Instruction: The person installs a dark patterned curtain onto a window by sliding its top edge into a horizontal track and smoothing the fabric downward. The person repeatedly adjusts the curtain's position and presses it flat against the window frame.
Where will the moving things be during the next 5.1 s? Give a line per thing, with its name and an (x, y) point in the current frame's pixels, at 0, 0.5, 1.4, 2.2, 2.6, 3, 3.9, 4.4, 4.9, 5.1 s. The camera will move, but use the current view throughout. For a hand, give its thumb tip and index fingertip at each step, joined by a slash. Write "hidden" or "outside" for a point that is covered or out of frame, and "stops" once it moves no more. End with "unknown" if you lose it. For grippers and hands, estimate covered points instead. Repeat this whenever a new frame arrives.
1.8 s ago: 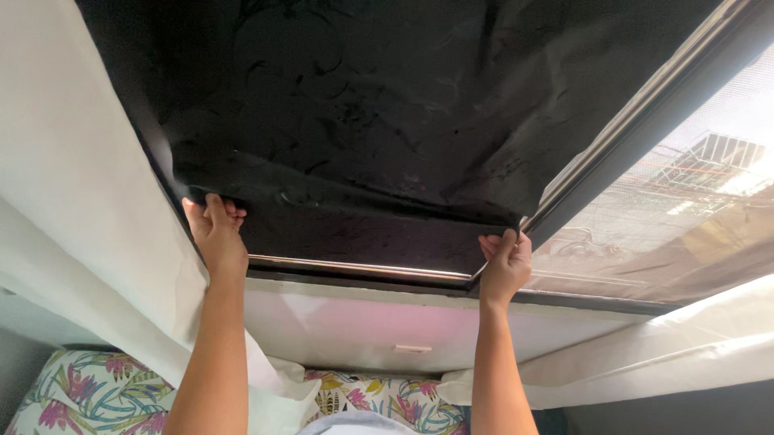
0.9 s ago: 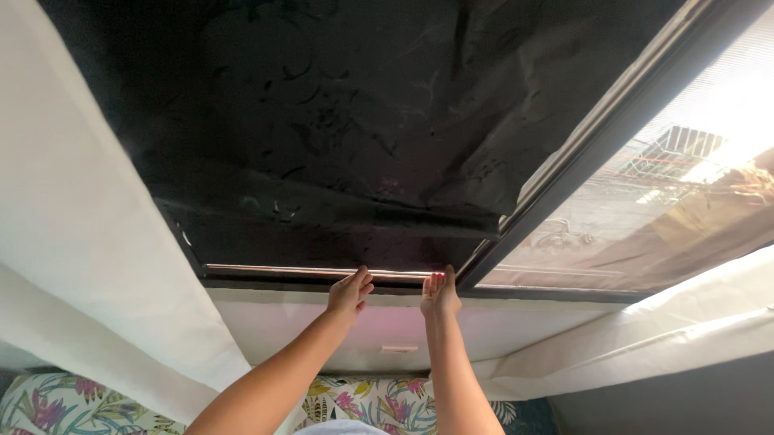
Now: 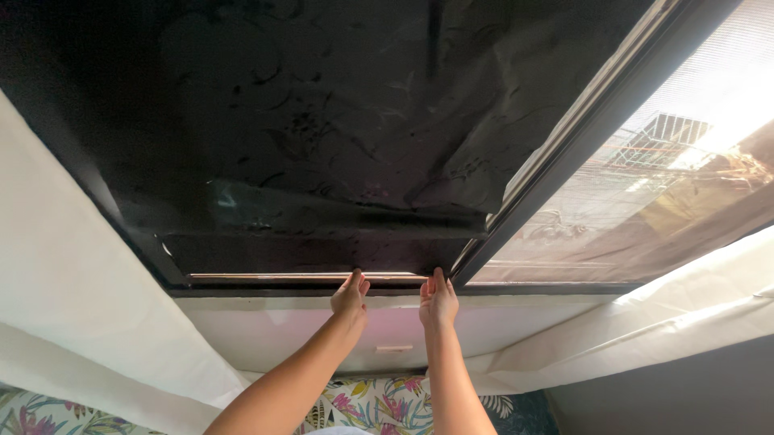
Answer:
left hand: (358, 270)/(359, 272) (358, 271)/(356, 272) (303, 261)/(282, 268) (145, 226)/(130, 217) (139, 227)/(132, 216) (136, 226)/(146, 220) (149, 225)/(127, 214) (162, 228)/(147, 231) (186, 255)/(167, 245) (210, 261)/(177, 253)
right hand: (440, 270)/(441, 270) (438, 270)/(439, 271) (434, 274)/(445, 272) (456, 245)/(488, 220) (470, 225)/(485, 215) (470, 234)/(466, 235) (458, 260)/(477, 253) (405, 285)/(438, 268) (413, 289)/(447, 273) (413, 294)/(445, 274)

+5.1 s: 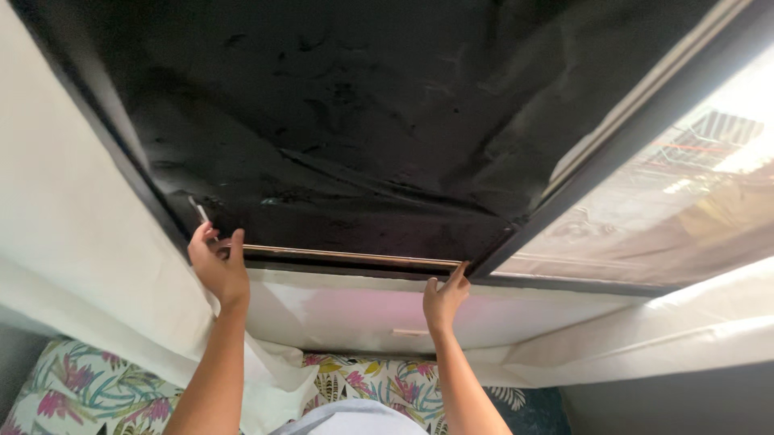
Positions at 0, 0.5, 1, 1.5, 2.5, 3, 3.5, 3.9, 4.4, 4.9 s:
black floral-patterned sheet: (351, 118) (353, 114) (354, 115) (355, 111) (384, 86) (390, 81) (375, 91) (369, 104) (367, 100) (359, 102)
left hand: (241, 233)/(210, 223) (265, 234)/(218, 227) (332, 226)/(261, 203) (274, 226)/(224, 222) (237, 241)/(220, 243) (232, 245)/(208, 245) (280, 227)/(249, 213) (347, 217)/(336, 202) (201, 137)/(170, 146) (188, 122)/(183, 141)
right hand: (435, 280)/(469, 263) (431, 265)/(474, 257) (412, 241)/(459, 230) (354, 270)/(358, 242) (261, 223)/(211, 215) (262, 236)/(223, 223) (324, 247)/(293, 229) (392, 219)/(383, 209) (517, 188)/(556, 175) (514, 187)/(530, 186)

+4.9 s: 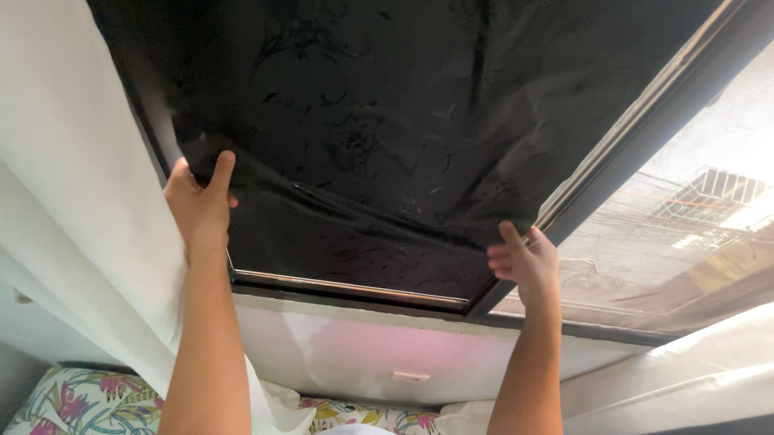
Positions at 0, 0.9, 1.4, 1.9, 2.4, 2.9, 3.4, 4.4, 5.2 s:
black floral-patterned sheet: (369, 145) (363, 135) (360, 132) (366, 127) (361, 123) (358, 128) (365, 145) (378, 158) (377, 156)
left hand: (228, 155)/(221, 171) (219, 144)/(201, 134) (209, 130)/(206, 133) (209, 129)/(210, 136) (207, 165)/(196, 160) (204, 157)/(192, 157) (242, 212)/(203, 190) (256, 268)/(257, 272) (246, 266)/(246, 272)
right hand: (503, 222)/(520, 223) (531, 209)/(520, 215) (543, 213)/(528, 214) (549, 210)/(540, 208) (523, 219)/(529, 216) (531, 217)/(532, 220) (455, 260)/(483, 245) (448, 294)/(443, 297) (454, 297)/(454, 302)

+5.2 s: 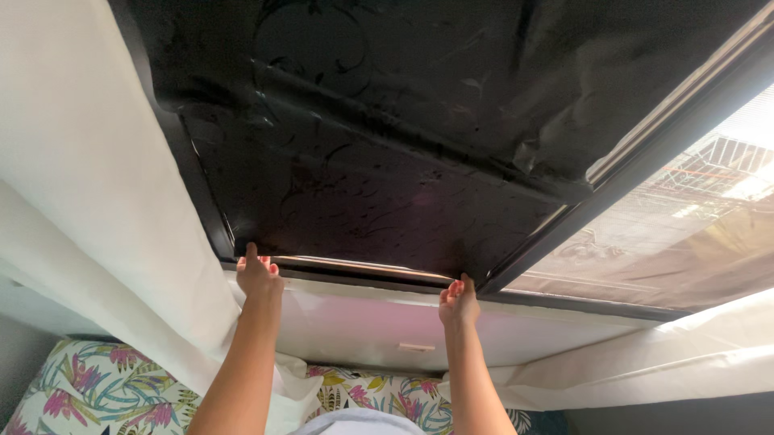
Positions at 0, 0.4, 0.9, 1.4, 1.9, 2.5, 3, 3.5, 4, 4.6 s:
black floral-patterned sheet: (387, 127) (385, 127) (381, 127) (380, 127) (378, 130) (378, 127) (384, 133) (379, 133) (381, 127) (375, 110)
left hand: (250, 245)/(250, 250) (250, 249)/(247, 254) (249, 248)/(249, 258) (249, 248)/(248, 257) (246, 250)/(242, 255) (243, 250)/(239, 253) (277, 244)/(263, 252) (278, 225)/(294, 249) (372, 262)/(376, 235) (362, 199)/(357, 175)
right hand: (466, 276)/(465, 280) (466, 276)/(468, 278) (466, 276)/(469, 278) (465, 276)/(468, 280) (477, 278)/(476, 281) (440, 269)/(478, 268) (389, 269)/(450, 268) (450, 248)/(462, 271) (375, 267)/(391, 241) (361, 218)/(370, 191)

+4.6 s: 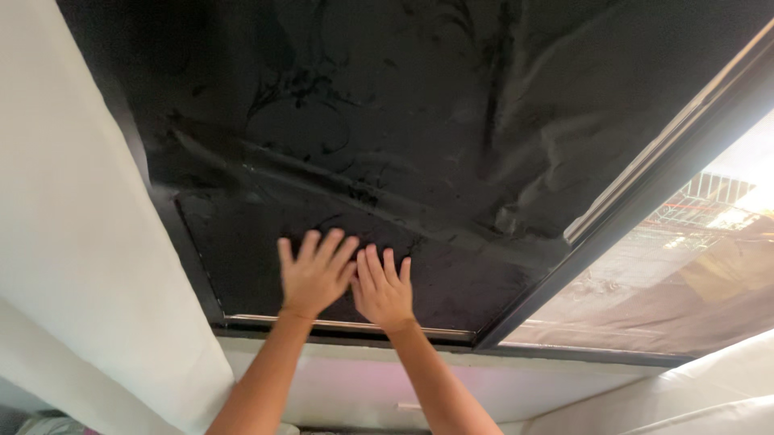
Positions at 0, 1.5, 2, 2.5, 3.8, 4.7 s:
black floral-patterned sheet: (363, 175) (400, 132) (412, 120) (417, 119) (392, 118) (402, 112)
left hand: (353, 261)/(348, 238) (334, 243)/(304, 221) (229, 175)/(182, 157) (161, 111)/(112, 113) (151, 56)/(133, 70) (144, 27)/(114, 36)
right hand: (353, 278)/(361, 252) (505, 272)/(533, 256) (556, 218)/(595, 212) (585, 212)/(593, 212) (628, 159)/(641, 165) (681, 131)/(671, 142)

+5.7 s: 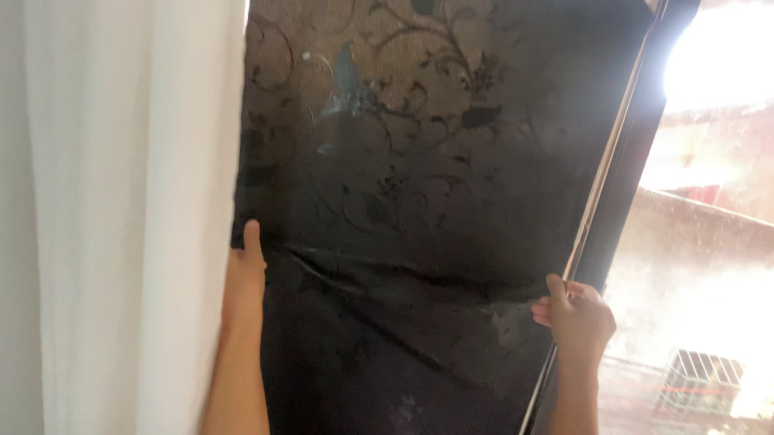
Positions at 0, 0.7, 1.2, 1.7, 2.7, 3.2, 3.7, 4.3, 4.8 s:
black floral-patterned sheet: (405, 248) (405, 236) (405, 242) (398, 245) (397, 272) (388, 274) (386, 273) (386, 280) (399, 295)
left hand: (255, 224)/(249, 257) (240, 222)/(212, 215) (236, 211)/(206, 195) (229, 191)/(221, 188) (351, 384)/(367, 346) (335, 331)/(321, 303) (299, 329)/(258, 303) (275, 403)/(232, 382) outside/(221, 433)
right hand: (554, 278)/(562, 285) (569, 276)/(568, 282) (571, 259)/(600, 252) (586, 256)/(602, 262) (355, 403)/(347, 377) (384, 361)/(411, 326) (385, 352)/(425, 320) (404, 366)/(450, 339) outside/(238, 416)

